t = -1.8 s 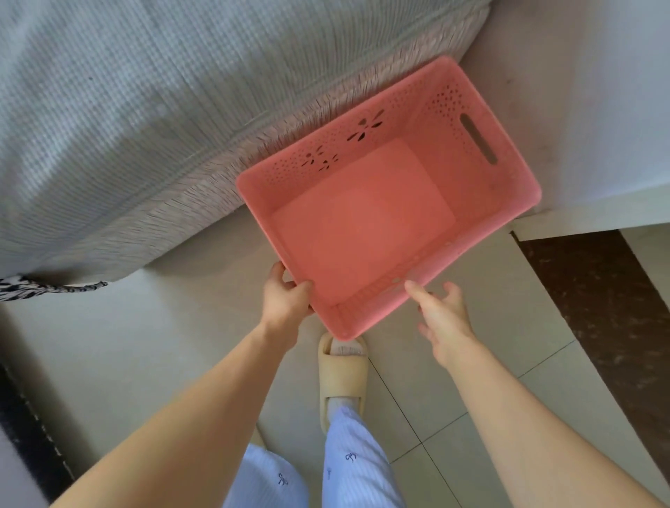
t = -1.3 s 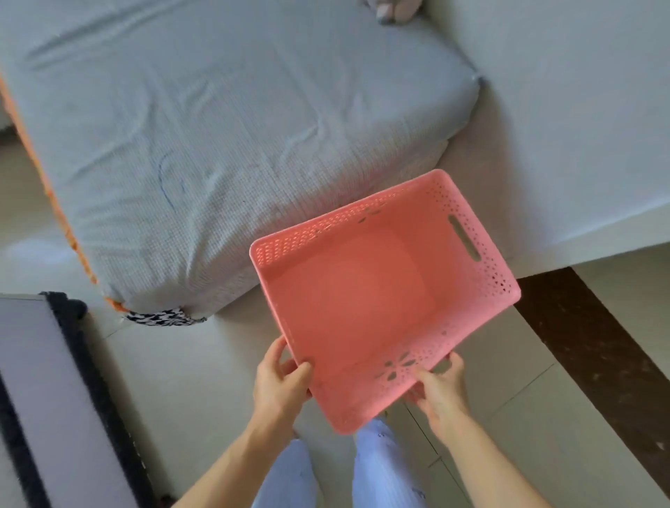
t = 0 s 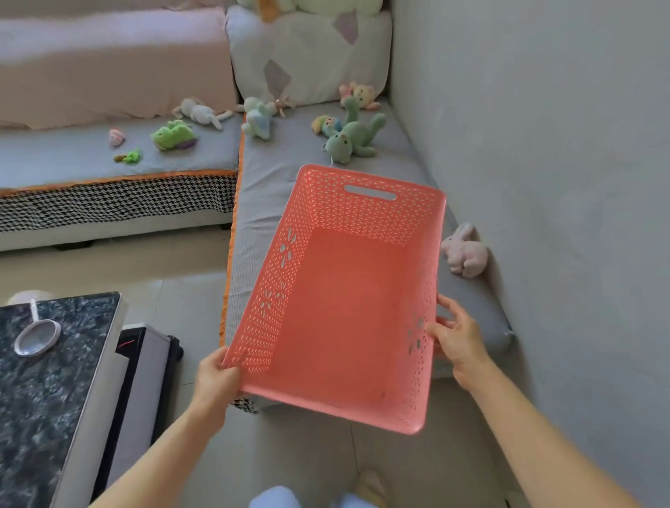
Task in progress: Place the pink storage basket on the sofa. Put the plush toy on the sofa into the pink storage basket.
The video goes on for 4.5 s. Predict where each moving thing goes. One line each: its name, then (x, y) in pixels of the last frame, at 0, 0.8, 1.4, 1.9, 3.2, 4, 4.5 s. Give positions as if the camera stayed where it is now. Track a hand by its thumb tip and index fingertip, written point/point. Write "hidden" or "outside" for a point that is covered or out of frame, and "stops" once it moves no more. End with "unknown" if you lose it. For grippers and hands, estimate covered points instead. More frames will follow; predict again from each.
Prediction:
pink storage basket: (343, 299) (355, 211) (365, 207) (362, 209) (364, 204) (293, 233) (279, 204)
pale pink plush rabbit: (465, 252) (465, 252) (456, 262) (462, 286) (360, 308) stops
left hand: (238, 370)/(253, 355) (311, 266)/(312, 255) (336, 266)/(333, 263) (331, 274)/(332, 265) (254, 273)/(255, 270) (98, 253)/(105, 248) (158, 167)/(165, 165)
right hand: (424, 326)/(428, 295) (452, 252)/(451, 250) (450, 252)/(456, 237) (450, 257)/(454, 236) (334, 268)/(326, 253) (219, 269)/(232, 252) (219, 204)/(232, 182)

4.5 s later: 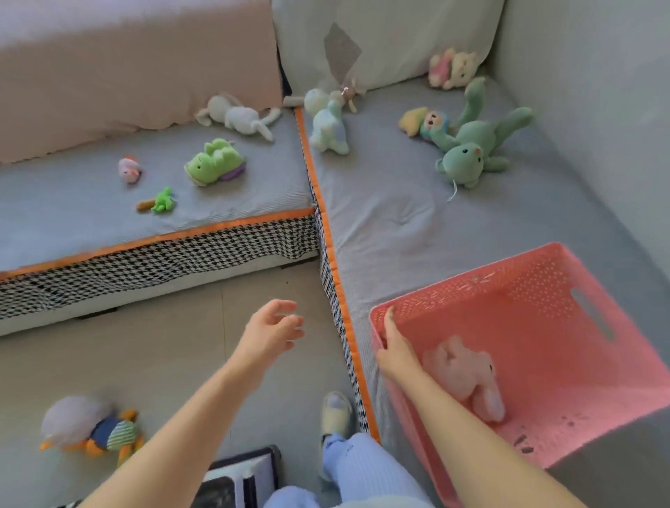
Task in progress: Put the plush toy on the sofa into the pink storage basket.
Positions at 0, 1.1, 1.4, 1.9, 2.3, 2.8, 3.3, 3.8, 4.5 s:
pink storage basket: (518, 361) (468, 206) (522, 209) (578, 202) (570, 189) (572, 195) (520, 175) (523, 169) (513, 146)
mint green long-legged plush bear: (477, 141) (477, 141) (477, 141) (477, 141) (476, 139) (528, 117) (539, 185) (514, 219) (526, 142)
left hand: (295, 318)/(301, 306) (374, 156)/(379, 160) (398, 136)/(403, 140) (449, 149)/(450, 153) (462, 171)/(483, 153) (498, 118)/(524, 104) (502, 157)/(524, 163) (482, 181)/(517, 195) (428, 111)/(442, 110)
right hand: (385, 344)/(392, 296) (384, 198)/(386, 156) (428, 207)/(423, 173) (485, 187)/(526, 182) (476, 190)/(513, 182) (460, 197)/(508, 182) (424, 222)/(457, 197) (467, 224)/(496, 218) (458, 150)/(468, 134)

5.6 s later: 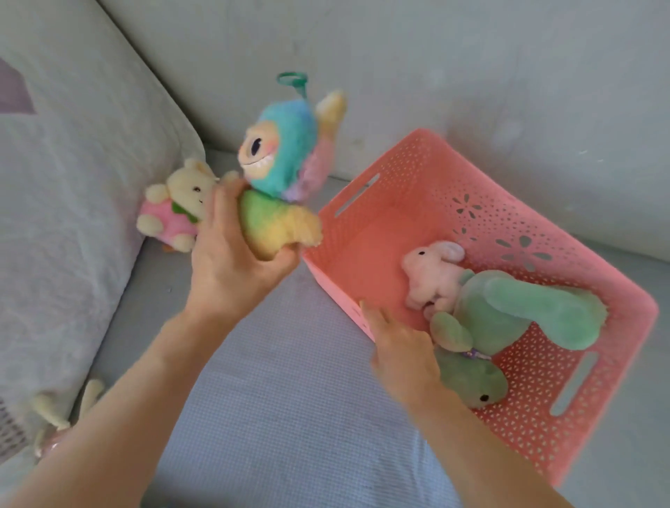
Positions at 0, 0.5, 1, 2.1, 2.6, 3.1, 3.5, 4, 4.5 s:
pink storage basket: (476, 293) (488, 295) (389, 225) (411, 248) (452, 428) outside outside outside outside
rainbow plush doll with blue hood: (281, 180) (392, 453) stops
cream plush bunny in pink outfit: (178, 205) (178, 205) (190, 202) (171, 269) (197, 376) (350, 407) (326, 403) stops
left hand: (302, 240)/(254, 187) (328, 228)/(313, 193) (192, 233)/(176, 214) (114, 306)/(130, 303) outside outside outside outside outside
right hand: (378, 373)/(360, 317) (381, 371)/(361, 314) (328, 280)/(310, 245) (319, 293)/(295, 264) outside outside outside outside outside

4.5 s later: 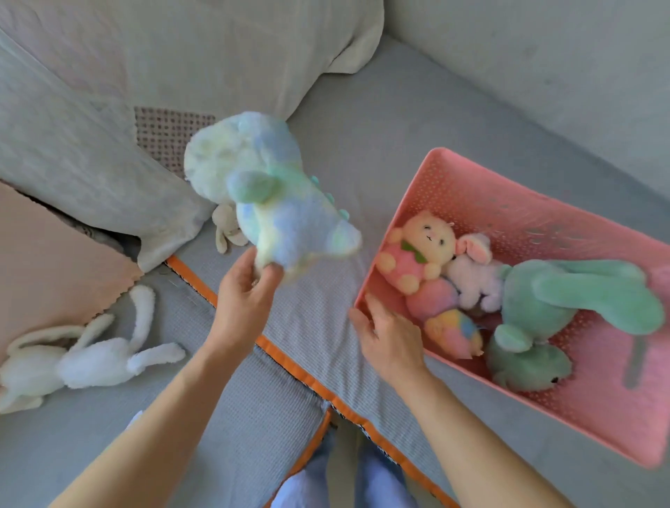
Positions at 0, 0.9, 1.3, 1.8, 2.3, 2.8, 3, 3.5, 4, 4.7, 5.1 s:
pink storage basket: (523, 299) (542, 306) (537, 307) (466, 275) (431, 265) (515, 303) (524, 313) (485, 318) (331, 334) (217, 287) (217, 288)
pastel blue plush dinosaur: (270, 194) (426, 308) (255, 342) stops
small beige bunny with sequined head: (227, 225) (227, 225) (227, 225) (227, 225) (252, 223) (405, 185) (439, 248) (218, 306) stops
lime green plush frog with hat: (138, 474) (138, 474) (138, 474) (138, 474) (138, 474) (138, 474) (138, 474) (138, 474) (138, 474) (119, 489) (97, 507)
left hand: (281, 258)/(285, 263) (388, 329)/(375, 278) (375, 324)/(331, 278) (228, 249)/(215, 229) (248, 237)/(230, 219) (398, 222)/(381, 190) (432, 258)/(413, 235) (226, 394)/(233, 369) outside (139, 506)/(79, 475) outside/(71, 484)
right hand: (348, 302)/(354, 302) (419, 337)/(414, 321) (363, 273)/(391, 238) (346, 292)/(369, 234) (342, 305)/(358, 250) (354, 301)/(370, 255) (355, 374)/(360, 309) (372, 438)/(351, 367) (252, 426)/(208, 372) (183, 407)/(178, 387) (200, 396)/(183, 384)

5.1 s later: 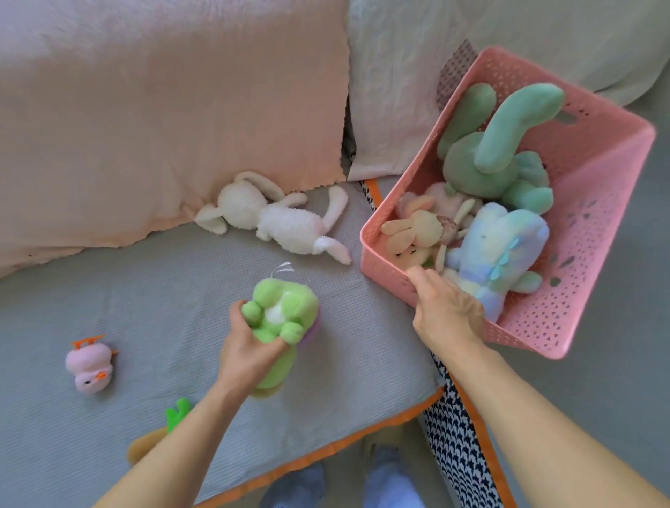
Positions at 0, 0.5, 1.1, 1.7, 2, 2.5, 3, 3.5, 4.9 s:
pink storage basket: (508, 204) (500, 227) (480, 230) (484, 223) (480, 222) (480, 228) (484, 235) (485, 232) (386, 278)
lime green plush frog with hat: (278, 330) (463, 188) (399, 228) (399, 234) stops
white long-eared plush rabbit: (277, 218) (277, 218) (277, 218) (277, 218) (274, 225) (269, 223) (494, 264) (464, 299) (321, 334)
small plush palm tree: (162, 430) (162, 430) (162, 430) (162, 430) (162, 430) (162, 430) (162, 430) (162, 430) (182, 428)
left hand: (298, 335)/(256, 301) (495, 186)/(436, 83) (419, 268)/(420, 238) (298, 223)/(307, 208) (295, 267)/(298, 219) (287, 232)/(252, 215) (568, 274)/(528, 216) (427, 330)/(460, 281) (167, 442)/(158, 408)
right hand: (425, 288)/(412, 271) (447, 393)/(429, 355) (461, 386)/(434, 371) (469, 398)/(427, 364) (473, 399)/(428, 360) (466, 405)/(426, 367) (460, 385)/(436, 366) (491, 297)/(492, 270) (319, 344)/(313, 336)

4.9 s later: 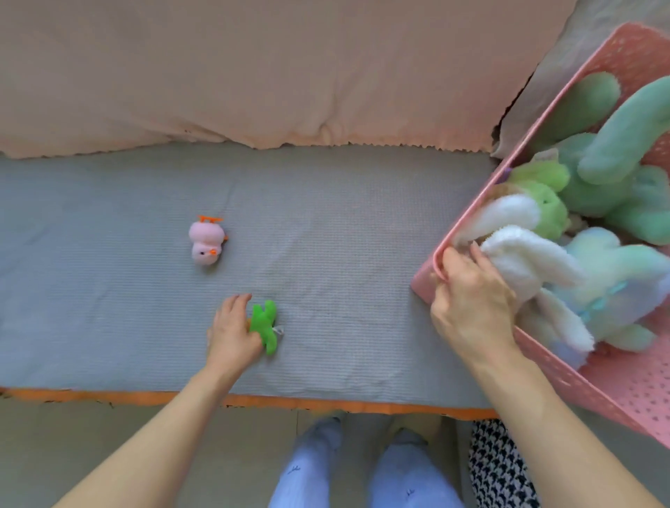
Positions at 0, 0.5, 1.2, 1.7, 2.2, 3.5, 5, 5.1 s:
pink storage basket: (571, 246) (468, 200) (490, 211) (485, 214) (490, 212) (467, 208) outside outside
small plush palm tree: (262, 327) (267, 333) (475, 152) (523, 171) (523, 171) (523, 171) hidden hidden
small pink plush duck: (207, 241) (207, 241) (207, 241) (207, 241) (207, 241) (440, 127) outside outside
left hand: (256, 329)/(250, 299) (260, 345)/(258, 308) (506, 165)/(509, 106) (549, 142)/(553, 116) (254, 200)/(267, 168) (437, 163)/(454, 54) outside outside
right hand: (449, 293)/(441, 284) (352, 317)/(336, 294) (458, 374)/(463, 337) (463, 345)/(457, 318) (295, 288)/(351, 227) (303, 294)/(330, 220) outside outside

